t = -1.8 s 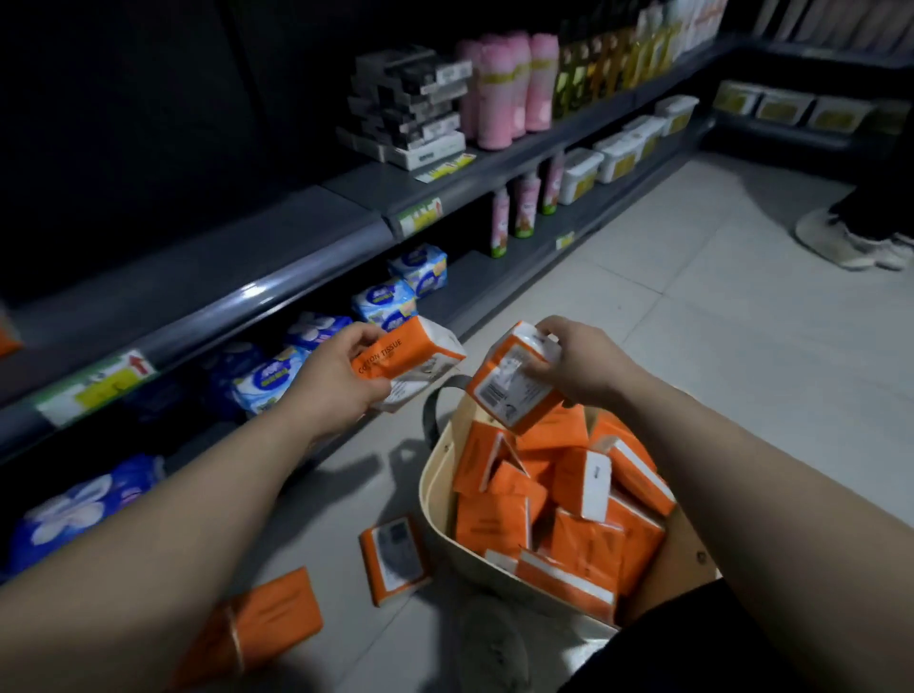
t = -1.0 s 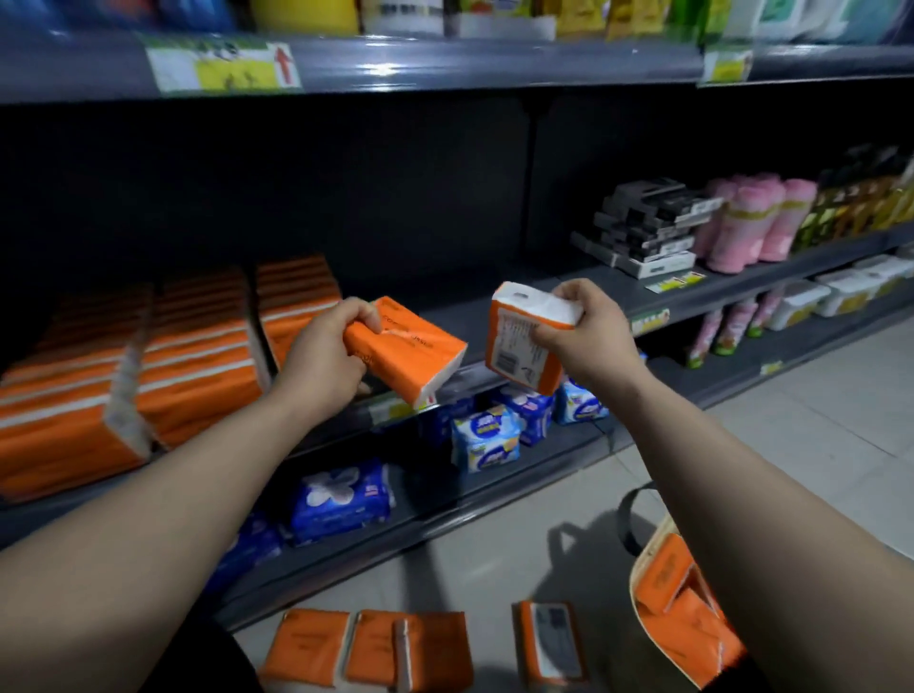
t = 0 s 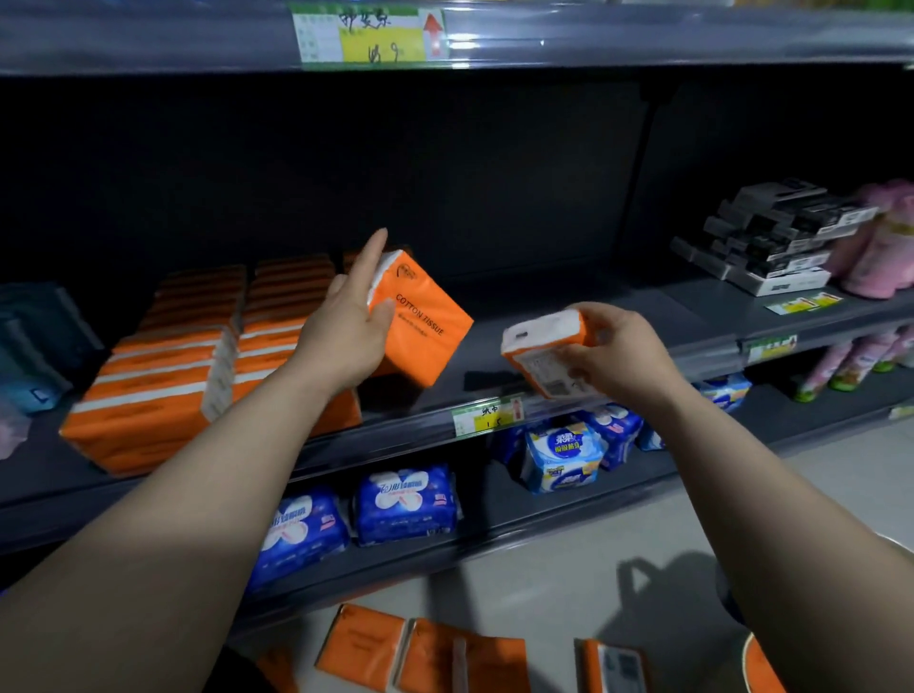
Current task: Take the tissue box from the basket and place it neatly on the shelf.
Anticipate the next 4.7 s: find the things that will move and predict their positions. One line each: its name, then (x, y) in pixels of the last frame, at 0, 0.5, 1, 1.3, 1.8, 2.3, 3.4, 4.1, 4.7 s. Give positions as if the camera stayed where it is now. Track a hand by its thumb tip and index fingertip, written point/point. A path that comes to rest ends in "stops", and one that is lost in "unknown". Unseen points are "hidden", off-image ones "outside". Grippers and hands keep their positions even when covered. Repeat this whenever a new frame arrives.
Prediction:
orange tissue pack: (418, 319) (424, 355) (419, 351) (400, 345) stops
orange tissue pack: (551, 354) (577, 349) (556, 340) (540, 347) (477, 368) (405, 363) (451, 334) (393, 367) (448, 361)
left hand: (390, 296)/(382, 228) (414, 345)/(398, 327) (394, 338)/(376, 316) (382, 341)/(370, 311) (369, 326)/(354, 304) (321, 321)/(319, 321) (350, 323)/(346, 310) (315, 329)/(305, 324) (453, 338)/(440, 325)
right hand: (563, 352)/(553, 322) (583, 340)/(585, 325) (578, 345)/(572, 324) (548, 346)/(567, 332) (493, 376)/(483, 321) (423, 360)/(405, 330) (469, 336)/(466, 296) (408, 354)/(380, 329) (524, 377)/(526, 324)

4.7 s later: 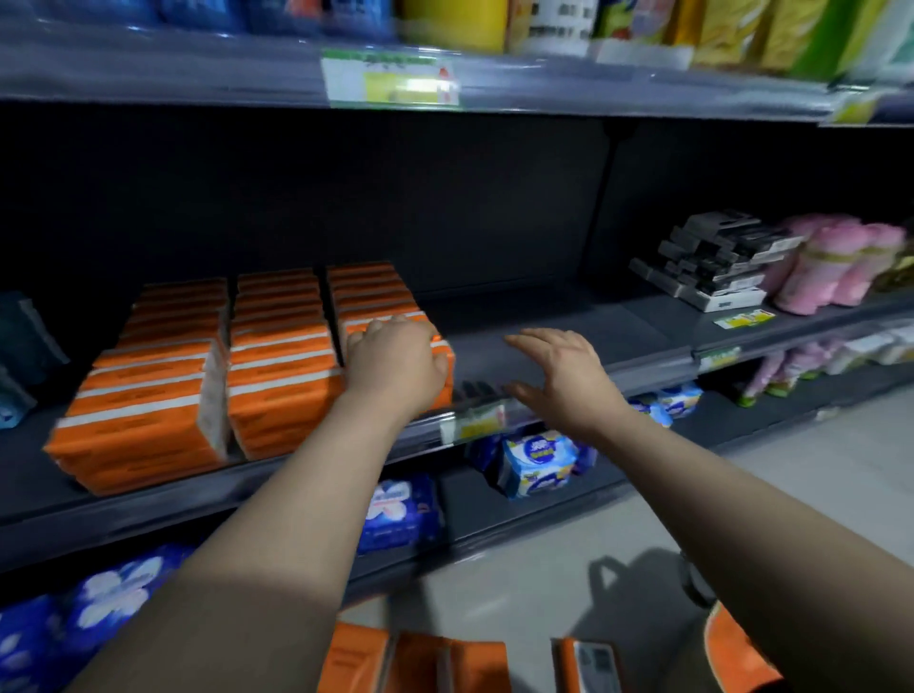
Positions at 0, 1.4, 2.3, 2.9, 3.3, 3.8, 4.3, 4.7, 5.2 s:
orange tissue pack: hidden hidden (721, 512) (619, 428) (462, 383) (410, 387) (451, 368) (427, 382) (410, 384)
orange tissue pack: hidden hidden (814, 612) (744, 441) (597, 396) (544, 374) (547, 379) stops
left hand: (442, 350)/(428, 337) (754, 616)/(746, 615) (723, 510)/(742, 487) (641, 421)/(623, 417) (472, 387)/(436, 320) (401, 397)/(412, 347) (459, 392)/(430, 342) (430, 390)/(425, 343) (400, 384)/(409, 354)
right hand: (507, 385)/(507, 337) outside (830, 618)/(831, 587) (746, 440)/(771, 412) (599, 397)/(629, 376) (544, 374)/(572, 350) (545, 381)/(573, 359) stops

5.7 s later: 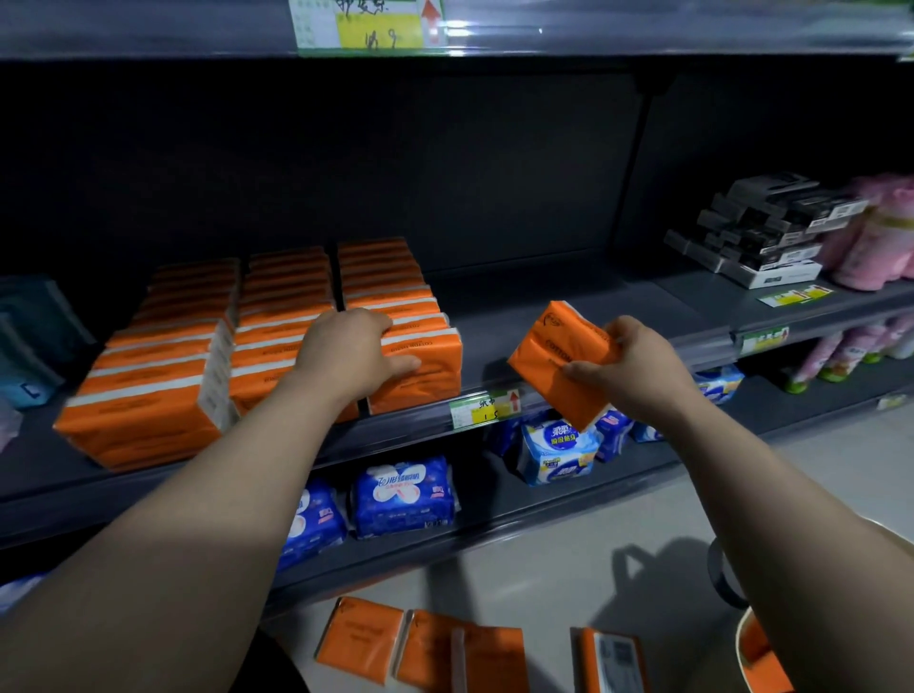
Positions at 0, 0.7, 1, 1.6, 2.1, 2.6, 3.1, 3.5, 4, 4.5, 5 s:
orange tissue pack: (567, 363) (499, 275) (467, 268) (446, 258) (450, 245) stops
orange tissue pack: outside outside outside outside outside outside outside outside (904, 633) (812, 577) (676, 464)
orange tissue pack: outside outside outside outside outside outside outside outside outside outside (873, 536)
left hand: (423, 358)/(388, 323) (401, 271)/(386, 259) (399, 264)/(392, 257) (401, 263)/(394, 254) (461, 266)/(450, 261) (824, 471)/(798, 454) outside outside (893, 639)/(899, 599) (831, 550)/(809, 504) (683, 436)/(684, 382)
right hand: (562, 363)/(596, 337) (510, 275)/(516, 246) (480, 262)/(482, 239) (478, 249)/(464, 213) (533, 276)/(531, 233) outside outside outside outside outside outside/(902, 499)

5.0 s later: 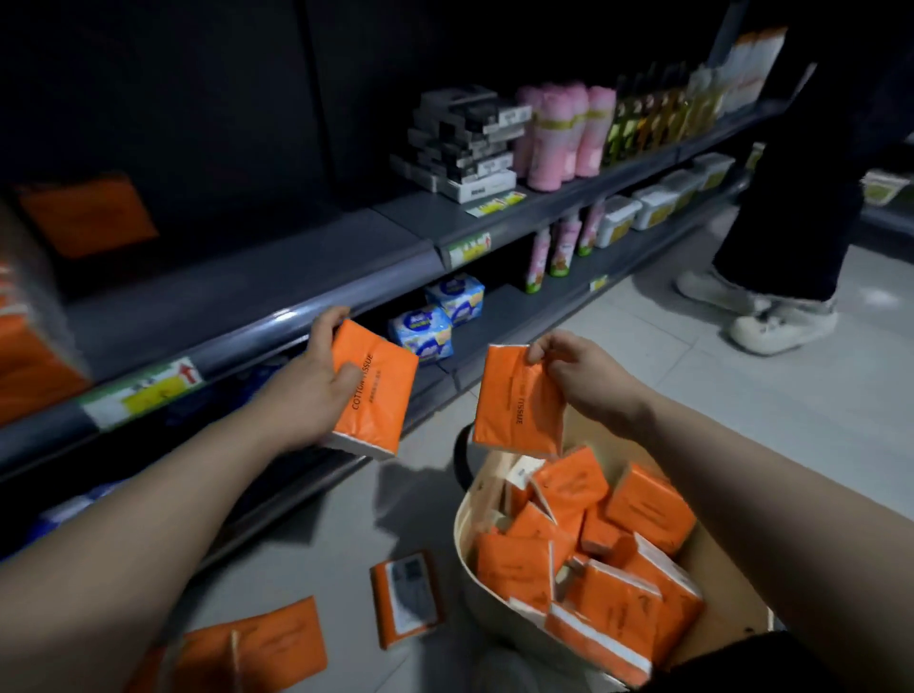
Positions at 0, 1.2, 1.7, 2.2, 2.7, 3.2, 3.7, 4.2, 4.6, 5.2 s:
orange tissue pack: (368, 389) (117, 230) (112, 229) (105, 204) stops
orange tissue pack: (520, 400) (216, 199) (193, 211) (119, 243) (115, 240) (119, 219) stops
orange tissue pack: (516, 569) (516, 569) (516, 569) (516, 569) (516, 569) (516, 569) (516, 569) (516, 569) (537, 558) (514, 456)
orange tissue pack: (617, 607) (617, 607) (617, 607) (617, 607) (617, 607) (617, 607) (617, 607) (617, 607) (617, 607) (609, 588)
left hand: (353, 360)/(350, 304) (73, 217)/(74, 189) (56, 208)/(42, 180) outside outside (144, 266)/(133, 246) (515, 439)/(509, 419) (525, 540)/(533, 523) (543, 549)/(550, 526) (512, 445)/(496, 416)
right hand: (557, 366)/(529, 362) (213, 199)/(221, 172) (187, 210)/(200, 172) (115, 220)/(87, 193) (122, 223)/(85, 176) (285, 286)/(268, 230) (617, 469)/(606, 421) (633, 509)/(612, 476) (636, 526)/(614, 492) (603, 563)/(590, 541)

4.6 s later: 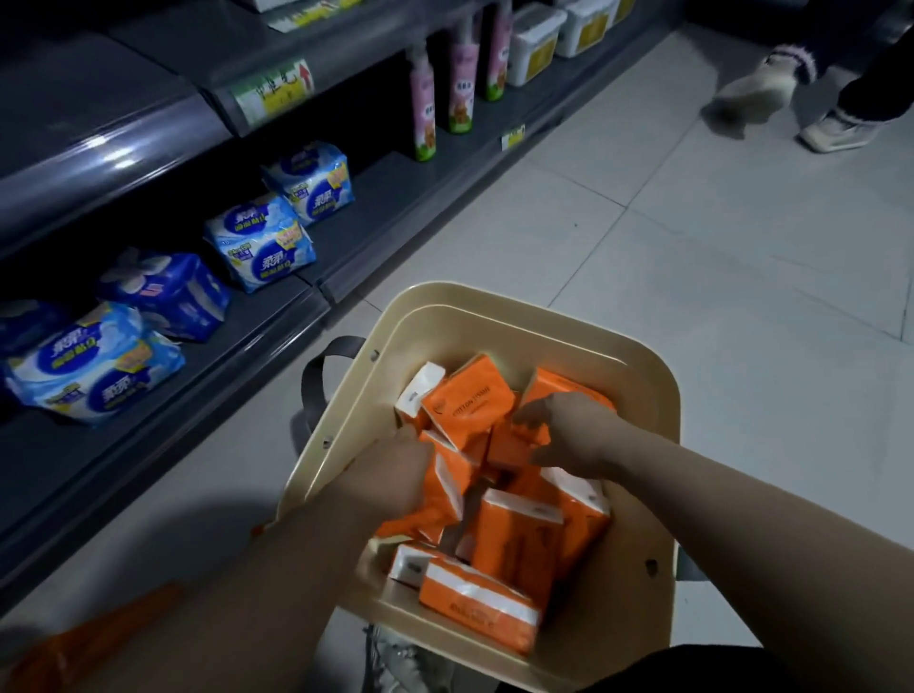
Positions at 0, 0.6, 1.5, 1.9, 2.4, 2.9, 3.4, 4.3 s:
orange tissue pack: (426, 500) (333, 416) outside outside outside outside outside outside
orange tissue pack: (517, 540) (503, 526) outside outside outside outside outside outside
left hand: (429, 491)/(440, 459) (334, 397)/(306, 359) unknown
right hand: (532, 452)/(511, 412) (494, 500)/(484, 472) outside outside outside outside outside outside

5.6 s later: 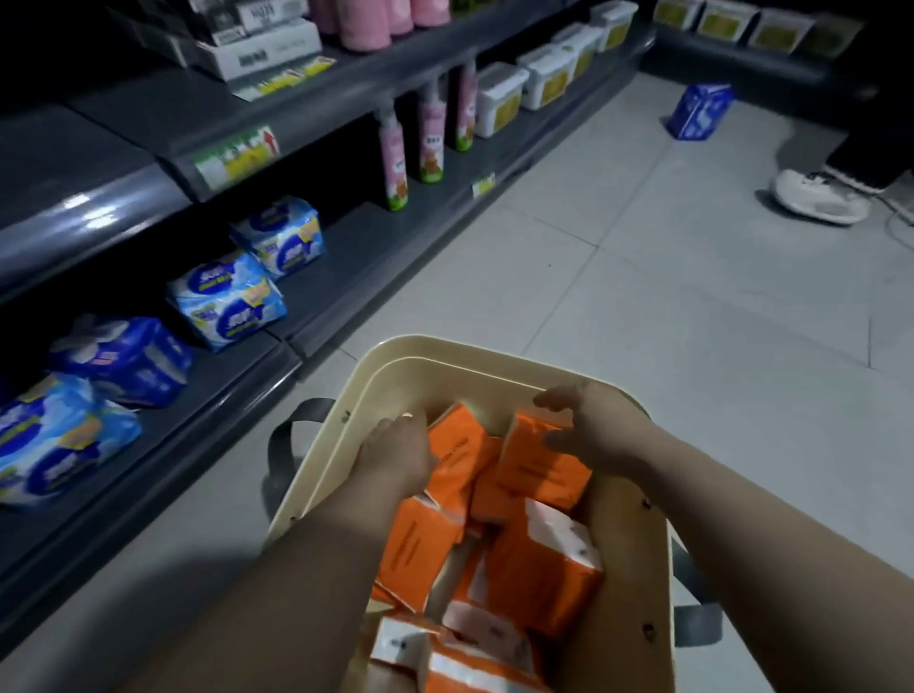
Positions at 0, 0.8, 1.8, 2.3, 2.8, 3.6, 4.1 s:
orange tissue pack: (454, 447) (372, 438) outside outside outside outside outside
orange tissue pack: (543, 460) (532, 474) (76, 302) outside outside outside outside
left hand: (437, 454)/(422, 419) (359, 451)/(346, 422) outside outside outside outside outside
right hand: (545, 433)/(533, 394) (527, 450)/(506, 435) (143, 298)/(121, 165) outside outside outside outside

